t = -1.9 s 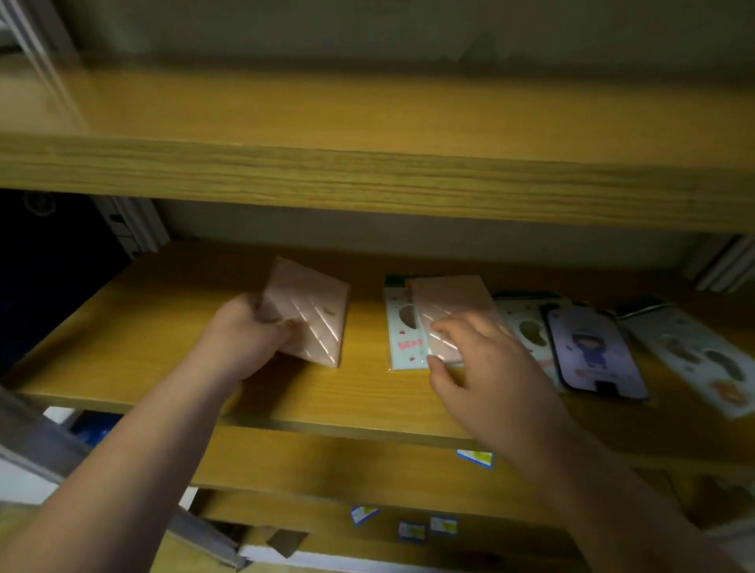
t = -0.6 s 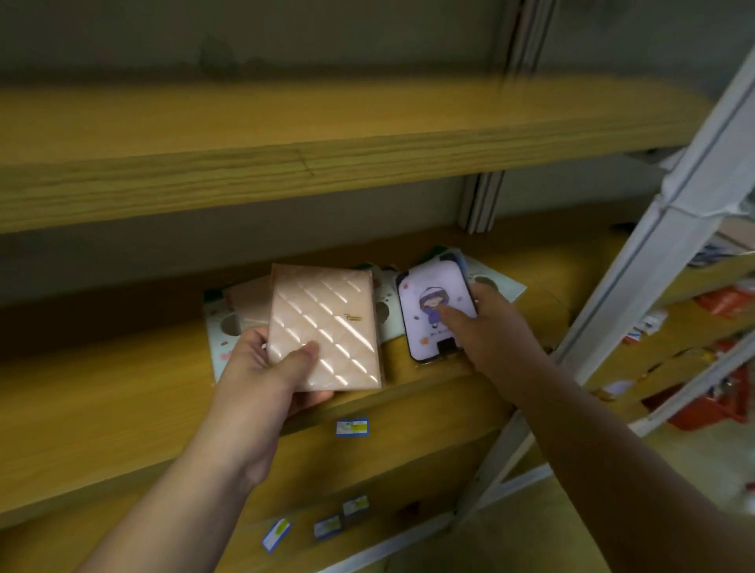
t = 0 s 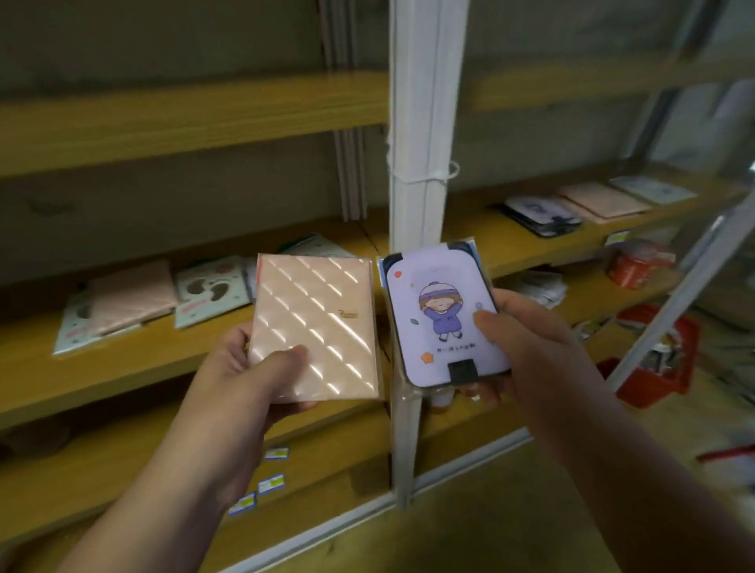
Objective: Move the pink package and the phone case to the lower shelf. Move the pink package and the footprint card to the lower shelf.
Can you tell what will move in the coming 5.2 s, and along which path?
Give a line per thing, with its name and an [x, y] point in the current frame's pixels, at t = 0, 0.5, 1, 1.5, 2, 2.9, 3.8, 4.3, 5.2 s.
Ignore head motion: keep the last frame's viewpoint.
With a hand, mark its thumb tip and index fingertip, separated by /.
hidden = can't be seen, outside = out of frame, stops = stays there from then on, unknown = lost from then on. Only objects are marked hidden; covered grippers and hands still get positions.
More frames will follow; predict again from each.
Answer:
pink quilted package: [316, 327] [561, 334] [581, 269] [531, 216] [563, 196] [603, 202] [610, 199] stops
purple cartoon phone case: [445, 314] [754, 324] [718, 246] [566, 201] [561, 204] [552, 208] stops
left hand: [307, 357]/[293, 323] [584, 356]/[536, 324] [592, 280]/[572, 265] [545, 215]/[519, 212] [577, 195]/[555, 193] [612, 203]/[590, 190] [618, 208]/[586, 190] [508, 307]/[453, 289] [206, 331]/[145, 300]
right hand: [470, 318]/[452, 309] outside/[742, 325] [749, 251]/[733, 250] [583, 193]/[576, 201] [615, 191]/[610, 184] [696, 187]/[679, 174] [628, 197]/[609, 187] [527, 267]/[500, 248] [249, 296]/[234, 278]

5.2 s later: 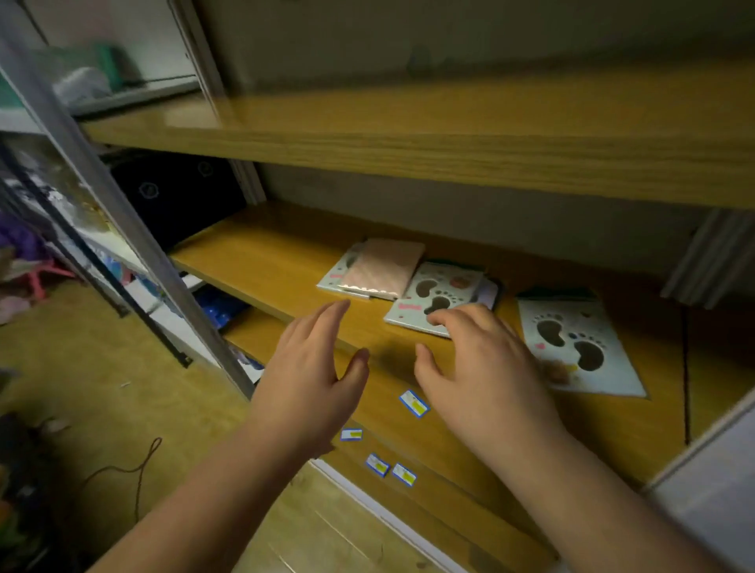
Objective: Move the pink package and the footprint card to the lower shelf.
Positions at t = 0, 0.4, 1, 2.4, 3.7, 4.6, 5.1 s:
pink quilted package: [382, 267] [382, 267] [376, 257] [385, 319] hidden outside hidden
footprint card with red bear face: [434, 297] [434, 297] [434, 297] [497, 368] hidden hidden hidden
left hand: [368, 348]/[347, 290] [383, 274]/[358, 254] [379, 271]/[354, 242] [361, 309]/[365, 296] unknown
right hand: [419, 343]/[426, 311] [430, 331]/[442, 308] [421, 317]/[445, 295] [500, 394]/[501, 386] unknown

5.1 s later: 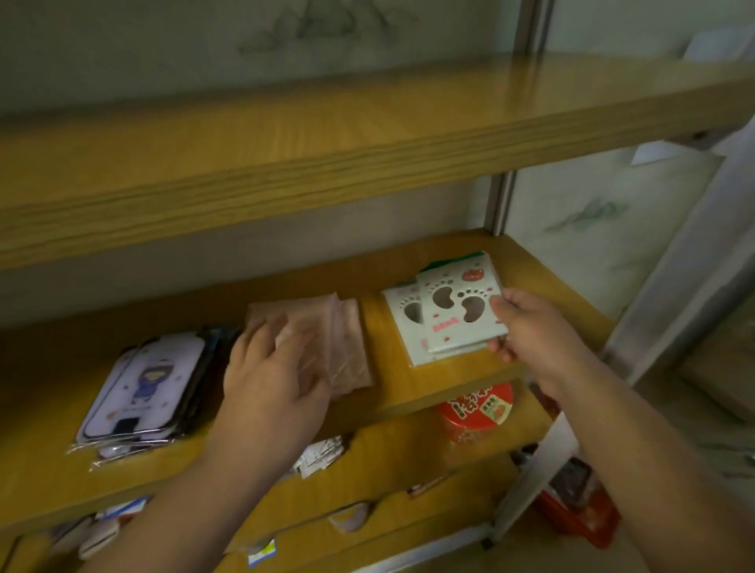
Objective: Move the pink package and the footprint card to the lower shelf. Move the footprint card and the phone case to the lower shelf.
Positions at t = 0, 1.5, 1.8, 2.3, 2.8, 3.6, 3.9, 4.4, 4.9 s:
left hand: [318, 374]/[314, 335] outside unknown
right hand: [491, 299]/[479, 300] outside outside outside outside outside outside outside outside

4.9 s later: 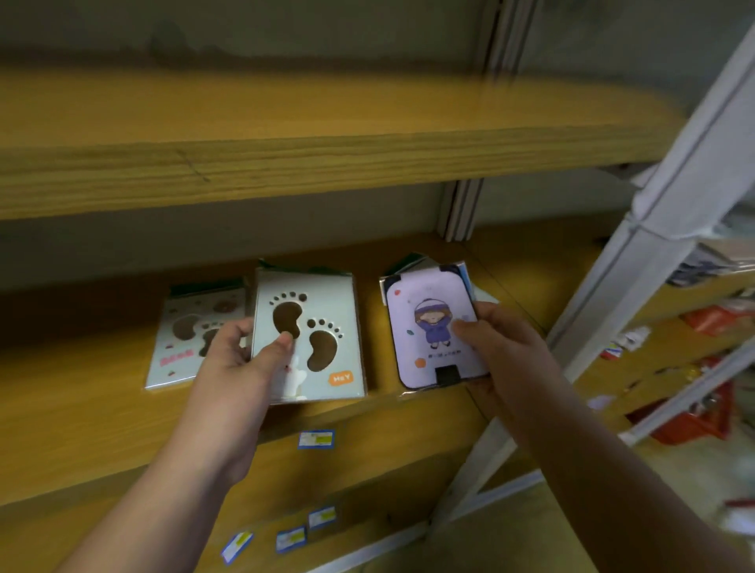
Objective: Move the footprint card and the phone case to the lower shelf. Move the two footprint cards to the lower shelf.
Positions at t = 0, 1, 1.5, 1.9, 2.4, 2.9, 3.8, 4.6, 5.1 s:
purple cartoon phone case: [434, 326] outside outside [741, 258] [680, 249] stops
footprint card with orange HEY label: [307, 334] outside outside [722, 263] [704, 248] outside outside outside hidden
left hand: [286, 331]/[278, 315] outside outside [677, 268]/[669, 255] [660, 256]/[642, 244] outside/[744, 213] outside outside outside/[751, 407]
right hand: [452, 322]/[445, 311] outside outside outside/[750, 252] [700, 242]/[701, 247] outside outside outside outside/[737, 329]

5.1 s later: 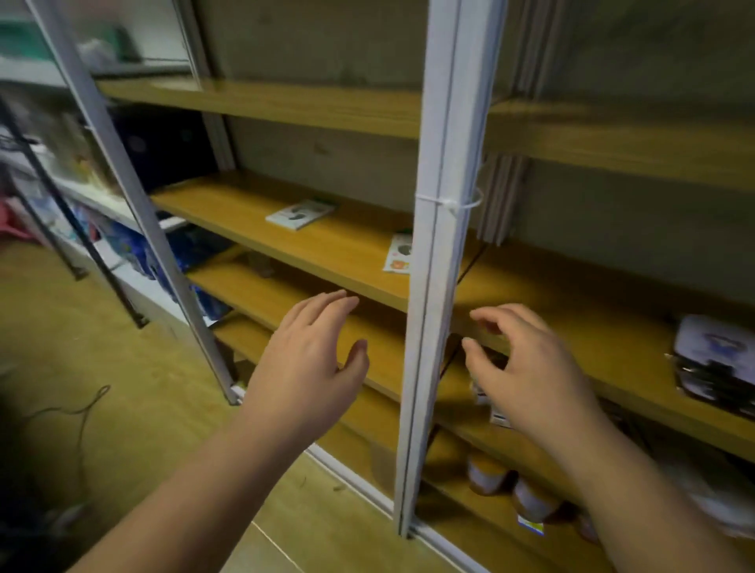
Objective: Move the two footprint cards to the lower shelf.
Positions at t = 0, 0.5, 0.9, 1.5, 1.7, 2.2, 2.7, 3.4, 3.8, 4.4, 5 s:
footprint card with red bear face: [300, 213] [300, 213] [300, 213] [296, 209] [308, 223] [316, 224] [322, 226] [304, 215] [316, 231] [334, 308] [631, 479]
footprint card with orange bear: [400, 253] [400, 253] [400, 253] [400, 253] [400, 253] [400, 253] [400, 253] [398, 254] [363, 262] [405, 350] outside
left hand: [367, 339]/[356, 295] [272, 281]/[270, 252] [269, 225]/[267, 211] [296, 221]/[288, 200] [296, 220]/[289, 204] [316, 214]/[324, 216] [323, 238]/[325, 208] [300, 210]/[304, 204] [306, 229]/[311, 217] [311, 305]/[334, 289] [609, 480]/[637, 444]
right hand: [465, 338]/[466, 307] [317, 280]/[322, 259] [297, 232]/[304, 220] [297, 220]/[307, 212] [306, 227]/[319, 218] [329, 229]/[347, 221] [348, 229]/[365, 218] [359, 253]/[426, 253] [357, 250]/[367, 253] [408, 364]/[421, 352] outside

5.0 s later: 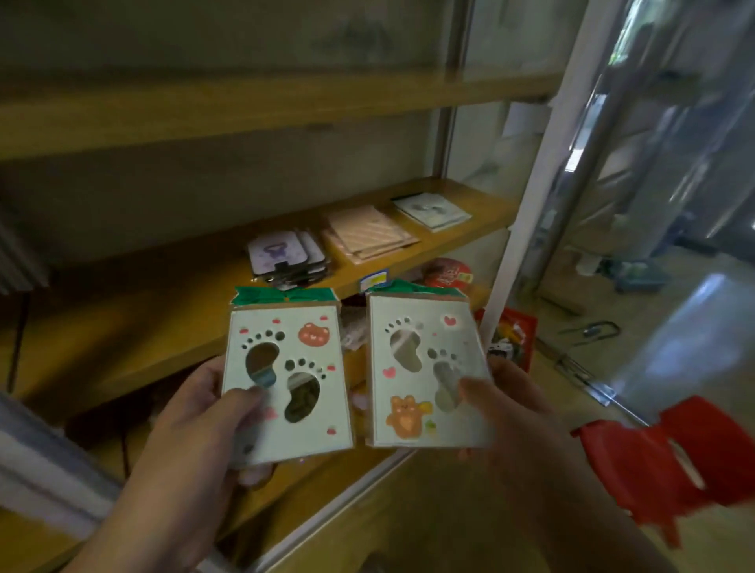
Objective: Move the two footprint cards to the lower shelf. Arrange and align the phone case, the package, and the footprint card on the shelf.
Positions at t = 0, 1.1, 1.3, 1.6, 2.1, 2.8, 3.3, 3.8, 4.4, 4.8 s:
footprint card with red bear face: [287, 378] [431, 199] [438, 202] [443, 198] hidden hidden hidden hidden hidden hidden
footprint card with orange bear: [427, 366] [518, 203] [506, 202] [474, 191] [438, 205] stops
stack of purple phone cases: [291, 262] [291, 262] [291, 262] [291, 262] [291, 262] [291, 262] [299, 267] [294, 269] [275, 232] [282, 236]
left hand: [277, 393]/[272, 355] [429, 195]/[419, 186] [433, 200]/[421, 191] [441, 210]/[429, 198] [448, 207]/[425, 186] [313, 239]/[293, 227] [284, 254]/[280, 247] [271, 234]/[268, 239] [281, 250]/[249, 214] [282, 262]/[249, 220]
right hand: [453, 379]/[454, 360] [532, 202]/[527, 205] [521, 200]/[519, 198] [488, 187]/[484, 186] [455, 199]/[456, 195] [371, 224]/[362, 206] [289, 251]/[296, 229] [290, 259]/[298, 228] [267, 245]/[272, 210] [278, 256]/[275, 223]

